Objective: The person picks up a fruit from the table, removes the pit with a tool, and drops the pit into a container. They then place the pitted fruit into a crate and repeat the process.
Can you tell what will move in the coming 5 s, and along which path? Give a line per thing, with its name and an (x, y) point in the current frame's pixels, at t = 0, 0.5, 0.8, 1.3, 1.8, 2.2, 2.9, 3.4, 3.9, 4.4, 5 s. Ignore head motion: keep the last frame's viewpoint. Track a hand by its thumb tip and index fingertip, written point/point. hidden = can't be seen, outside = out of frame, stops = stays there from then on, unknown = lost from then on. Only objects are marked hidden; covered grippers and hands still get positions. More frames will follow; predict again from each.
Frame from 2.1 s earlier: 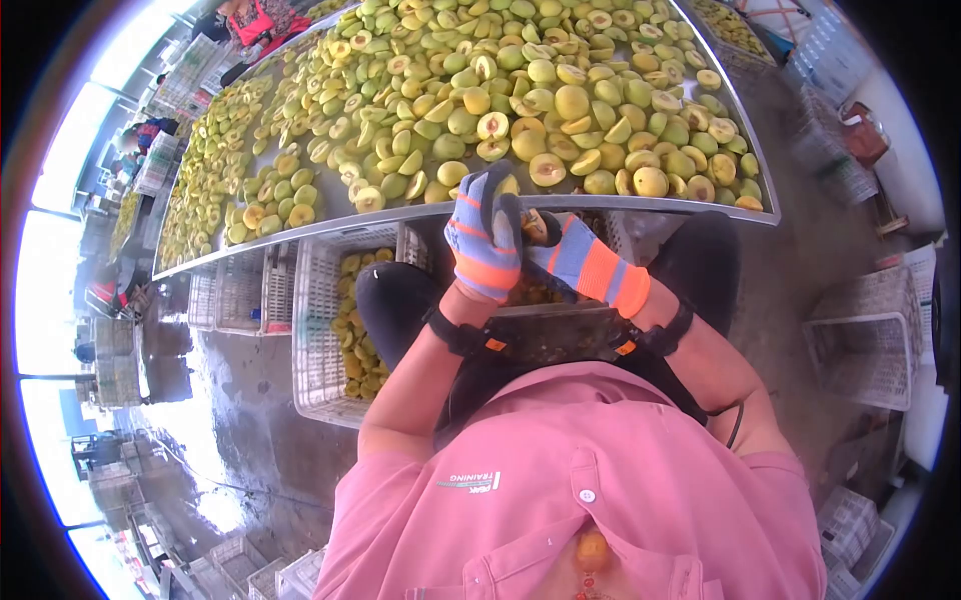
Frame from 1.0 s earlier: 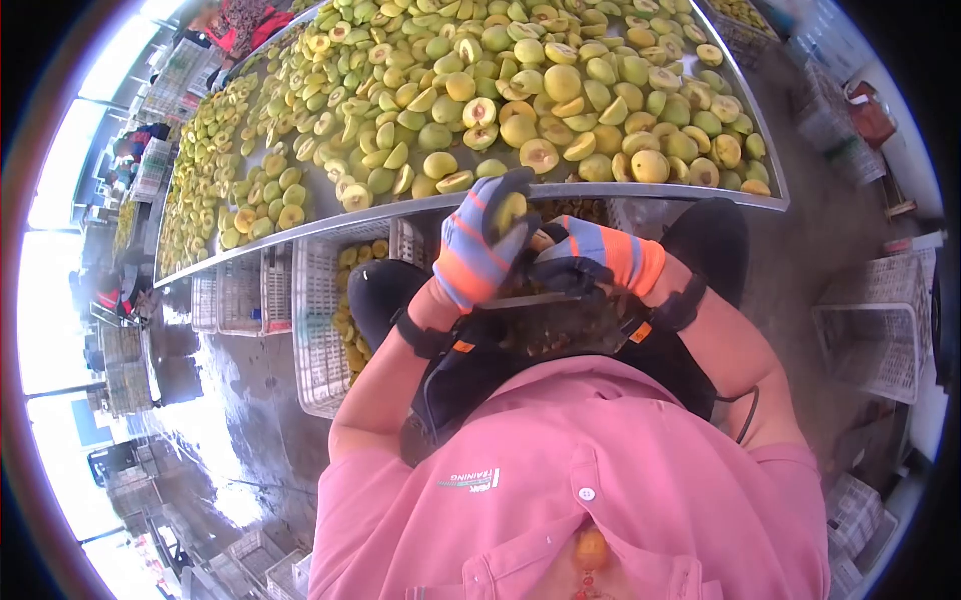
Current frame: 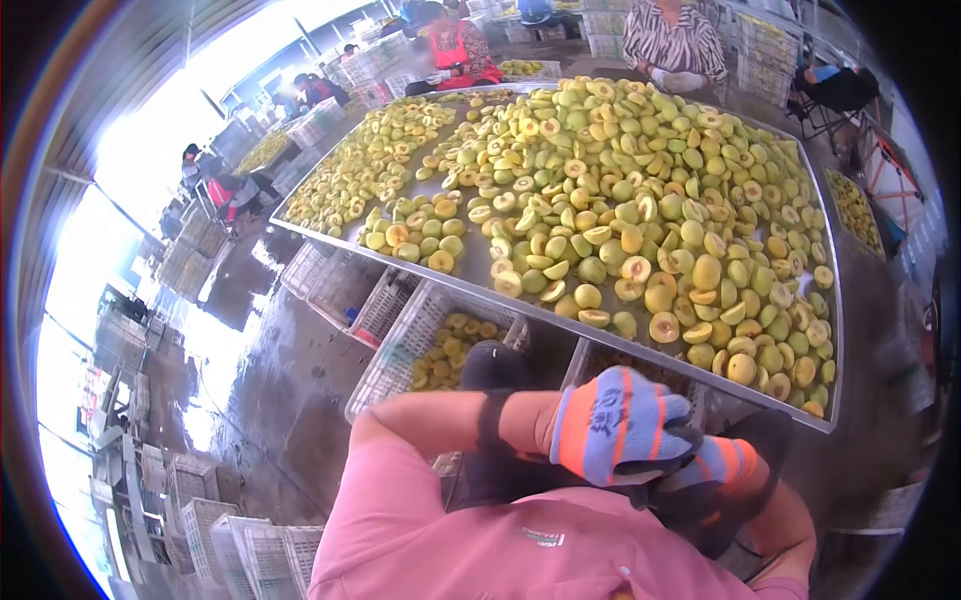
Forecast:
wooden-handled pitting tool: (652, 414) (665, 407) (631, 417) (652, 392) (645, 401) (658, 394) (652, 356) (644, 361) (651, 392) (645, 424) (662, 395)
yellow-green fruit half: (635, 270) (635, 270) (635, 270) (635, 270) (635, 270) (633, 290) (626, 336) (629, 347) (632, 363) (633, 399) (536, 328)
left hand: (648, 459)/(678, 443) (675, 372)/(686, 369) (631, 391)/(637, 381) (452, 312)/(441, 304) (636, 271)/(630, 246) (644, 292)/(634, 258) (632, 340)/(627, 306) (618, 317)/(633, 318) (646, 360)/(653, 347) (651, 400)/(659, 396) (555, 324)/(535, 313)
right hand: (654, 487)/(632, 481) (665, 428)/(643, 420) (630, 434)/(623, 441) (638, 400)/(642, 407) (631, 409)/(634, 411) (645, 402)/(643, 398) (635, 363)/(633, 357) (632, 377)/(631, 377) (637, 410)/(632, 413) (639, 447)/(627, 451) (646, 403)/(645, 414)

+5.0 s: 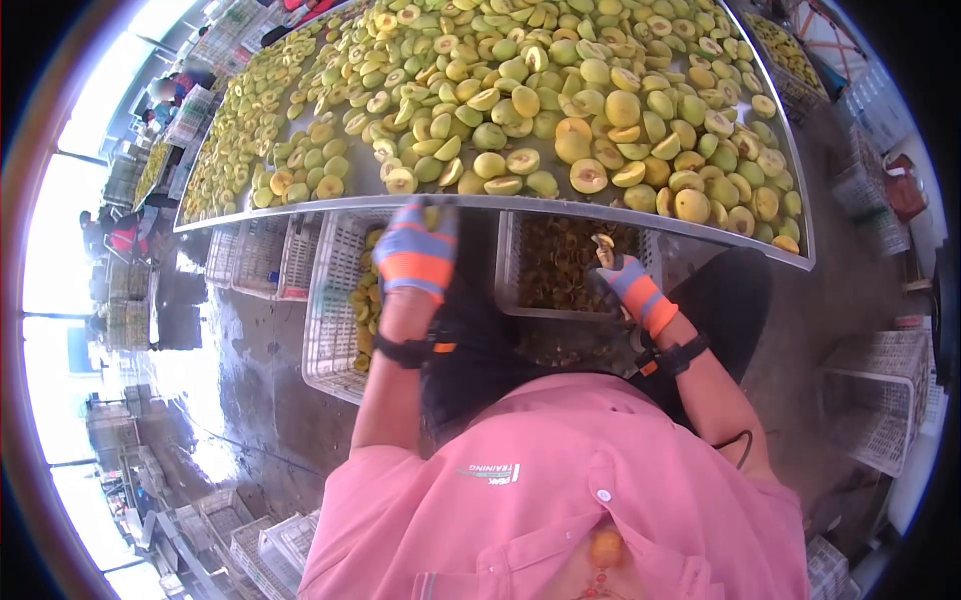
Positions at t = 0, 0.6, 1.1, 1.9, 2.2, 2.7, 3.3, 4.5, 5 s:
wooden-handled pitting tool: (605, 252) (614, 239) (608, 245) (589, 245) (566, 204) (582, 212) (568, 242) hidden (595, 291)
pale yellow fruit half: (401, 181) (386, 168) hidden hidden hidden hidden hidden hidden hidden
green fruit half: hidden hidden hidden (386, 135) (522, 203) (530, 209) (541, 227) hidden hidden
left hand: (449, 206)/(425, 202) (416, 184)/(391, 172) (307, 172)/(281, 166) (405, 151)/(381, 126) (524, 228)/(521, 170) (539, 201)/(515, 169) (544, 216)/(536, 198) (576, 290)/(577, 251) (594, 246)/(600, 242)
right hand: (589, 265)/(592, 277) (605, 245)/(594, 251) (600, 250)/(597, 271) (579, 254)/(577, 265) (554, 212)/(544, 209) (565, 217)/(558, 222) (542, 255)/(537, 254) (578, 302)/(567, 297) (581, 325)/(574, 317)

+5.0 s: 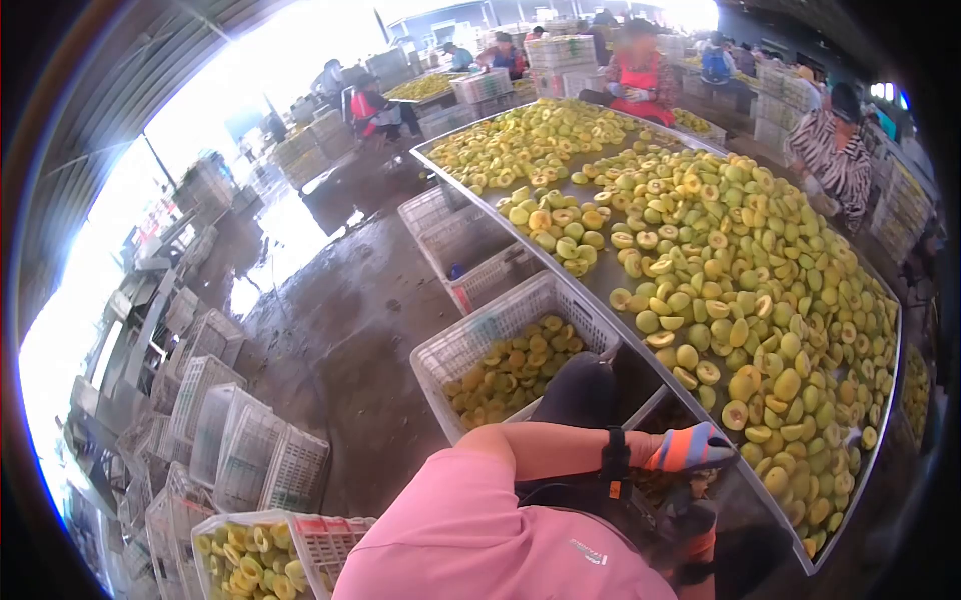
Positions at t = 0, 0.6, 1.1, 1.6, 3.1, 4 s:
wooden-handled pitting tool: (698, 487) (712, 460) (696, 477) (684, 480) (673, 492) (671, 492)
left hand: (724, 460)/(726, 461) (590, 304)/(600, 314) (516, 353)/(509, 359) (516, 377)/(501, 381) (503, 359)/(490, 354) (569, 361)/(568, 356)
right hand: (674, 502)/(671, 494) (703, 457)/(704, 471) (684, 476)/(681, 477) (666, 499)/(666, 484) (664, 492)/(658, 494) (663, 491)/(656, 493)

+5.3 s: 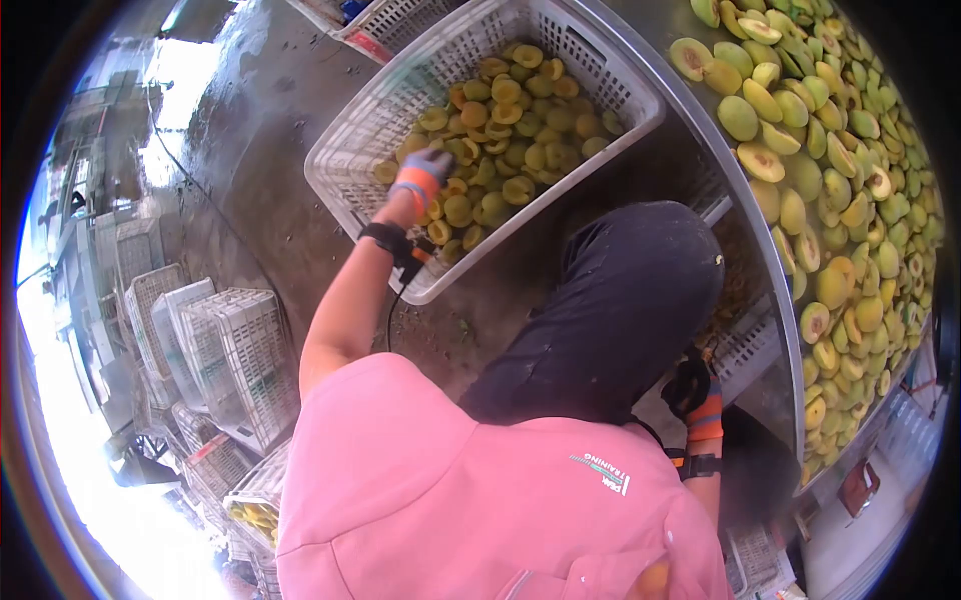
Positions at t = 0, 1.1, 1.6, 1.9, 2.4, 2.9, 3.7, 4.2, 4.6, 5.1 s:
wooden-handled pitting tool: (707, 352) (709, 358) (704, 356) (706, 359) (752, 371) (842, 323) (831, 353) (801, 346) (796, 364) (775, 332)
white plastic crate of fruit halves: (483, 150) (486, 135) (488, 145) (497, 159) (539, 196) stops
yellow fruit half: hidden hidden hidden hidden hidden hidden (820, 329) (815, 358) (801, 351) (807, 360)
left hand: (449, 155)/(448, 160) (523, 196)/(528, 187) (537, 221)/(538, 194) (523, 246)/(527, 221) (795, 181)/(770, 138) (790, 198)/(795, 159) (853, 309)/(849, 291) (851, 324)/(845, 326) (832, 317)/(832, 316) (838, 325)/(833, 336)
right hand: (685, 367)/(683, 355) (697, 360)/(686, 355) (694, 356)/(677, 358) (706, 363)/(685, 350) (737, 376)/(737, 365) (837, 322)/(818, 317) (819, 367)/(818, 340) (782, 365)/(779, 364) (784, 377)/(774, 356) (760, 346)/(759, 338)

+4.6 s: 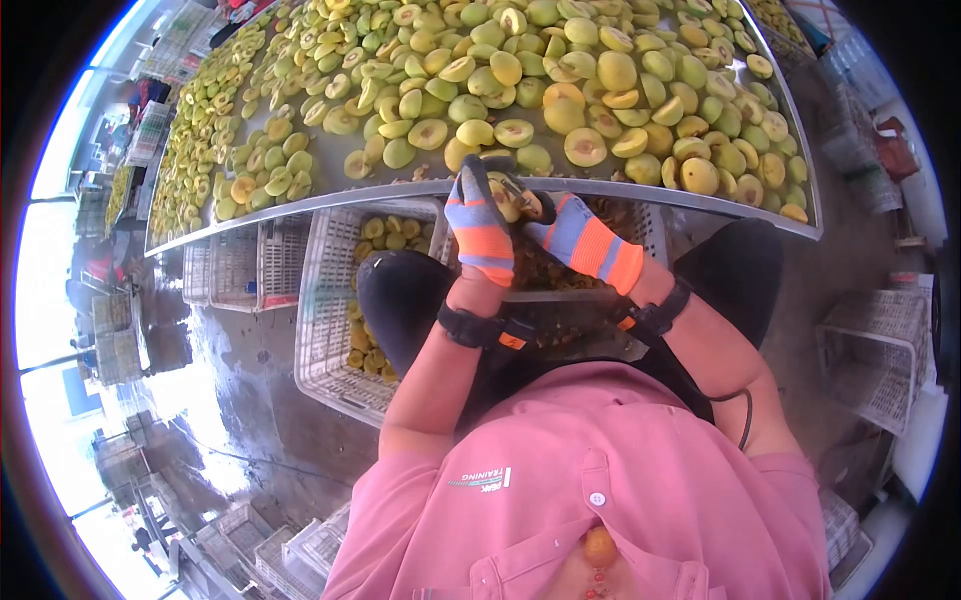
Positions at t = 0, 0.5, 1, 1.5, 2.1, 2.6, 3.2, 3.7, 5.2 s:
wooden-handled pitting tool: (529, 202) (532, 204) (535, 214) (558, 236) (559, 240) (575, 242) (546, 236) (565, 244) (587, 233)
yellow fruit half: (505, 198) (512, 195) (522, 200) (533, 234) (545, 221) (512, 212) (533, 210) (555, 216) hidden
left hand: (469, 166)/(493, 156) (482, 158)/(507, 159) (505, 166)/(519, 171) (528, 218)/(552, 187) (548, 190)/(559, 201) (482, 166)/(528, 190) (513, 181)/(529, 186) (540, 197)/(557, 193) (386, 207)/(375, 198)
right hand: (515, 223)/(517, 220) (525, 225)/(539, 218) (533, 236)/(541, 230) (562, 251)/(568, 243) (565, 274)/(564, 281) (569, 261)/(572, 263) (539, 259)/(536, 253) (568, 265)/(568, 278) (572, 253)/(577, 263)

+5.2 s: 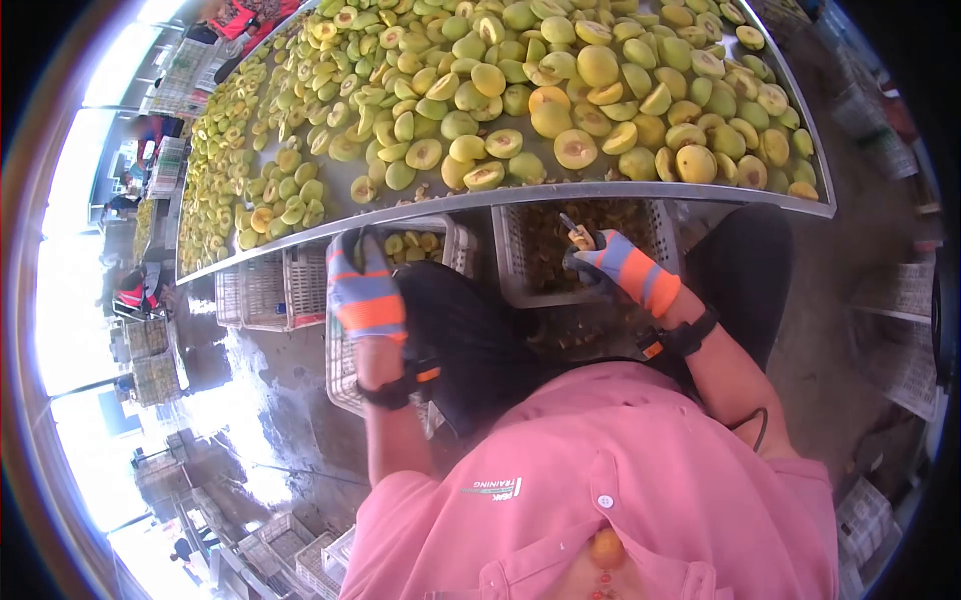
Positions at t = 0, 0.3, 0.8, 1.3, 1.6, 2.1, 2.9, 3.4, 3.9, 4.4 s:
wooden-handled pitting tool: (580, 237) (570, 243) (555, 215) (526, 201) (529, 210) (542, 236) (555, 246) (591, 221) (581, 232) (582, 224)
yellow fruit half: (467, 148) (467, 148) (449, 158) (490, 203) (500, 205) (514, 213) (495, 234) (483, 247) hidden hidden
left hand: (380, 234)/(371, 227) (438, 176)/(412, 152) (442, 152)/(452, 152) (518, 211)/(486, 170) (486, 175)/(500, 171) (526, 209)/(528, 190) (519, 219)/(524, 200) (448, 226)/(457, 211) (374, 230)/(356, 217) (504, 152)/(492, 139)
right hand: (566, 259)/(573, 268) (560, 265)/(565, 268) (546, 236)/(540, 230) (517, 228)/(523, 215) (518, 239)/(514, 232) (543, 267)/(547, 278) (566, 256)/(568, 278) (599, 239)/(588, 257) (567, 244)/(576, 254) (584, 230)/(561, 246)

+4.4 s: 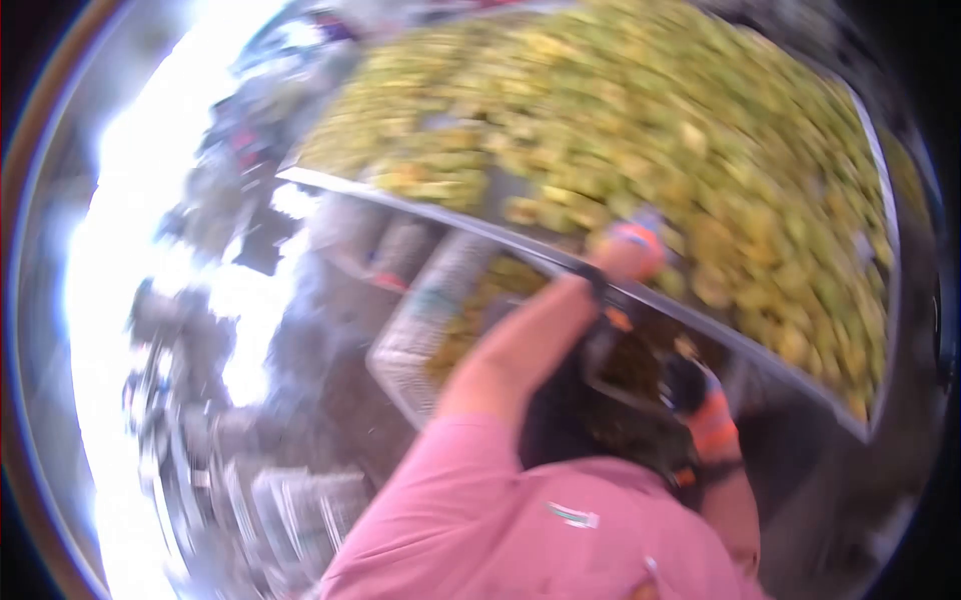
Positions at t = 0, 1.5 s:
wooden-handled pitting tool: (685, 348) (670, 332)
left hand: (656, 253)/(652, 236) (643, 322)/(658, 298)
right hand: (684, 354)/(660, 356) (651, 345)/(650, 323)

